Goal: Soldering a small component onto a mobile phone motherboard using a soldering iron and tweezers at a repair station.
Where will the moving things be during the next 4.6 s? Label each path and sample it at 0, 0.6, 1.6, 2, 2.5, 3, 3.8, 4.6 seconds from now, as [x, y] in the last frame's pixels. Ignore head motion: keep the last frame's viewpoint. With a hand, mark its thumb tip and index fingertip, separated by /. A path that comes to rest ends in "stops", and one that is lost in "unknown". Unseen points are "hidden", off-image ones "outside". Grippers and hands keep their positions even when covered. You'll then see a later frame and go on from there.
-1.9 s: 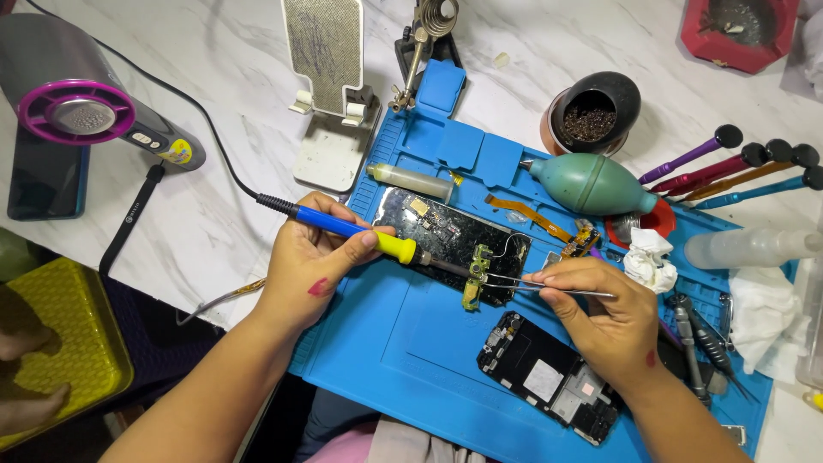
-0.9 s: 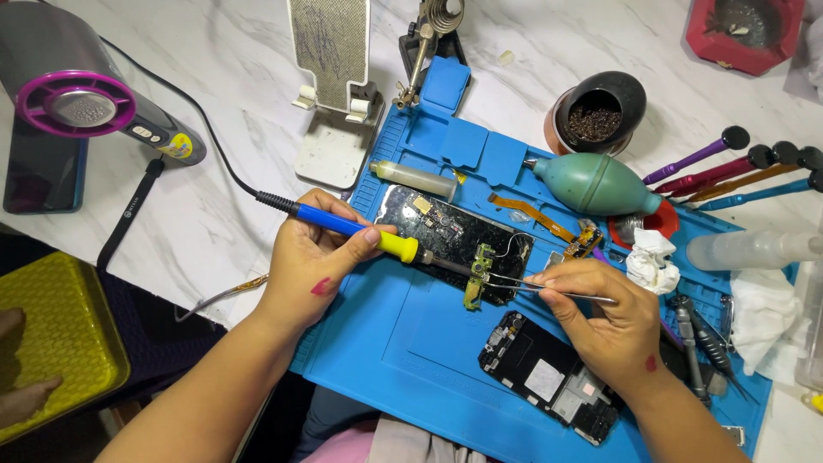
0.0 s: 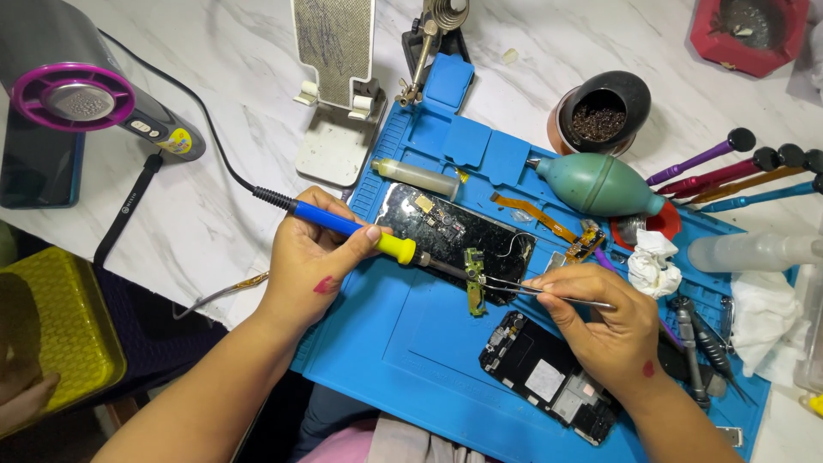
left hand: [374, 228]/[346, 221] [372, 233]/[347, 221] [376, 241]/[350, 227] [380, 245]/[355, 229] [383, 241]/[358, 229] [382, 235]/[359, 229] [374, 232]/[351, 223] [382, 234]/[358, 225]

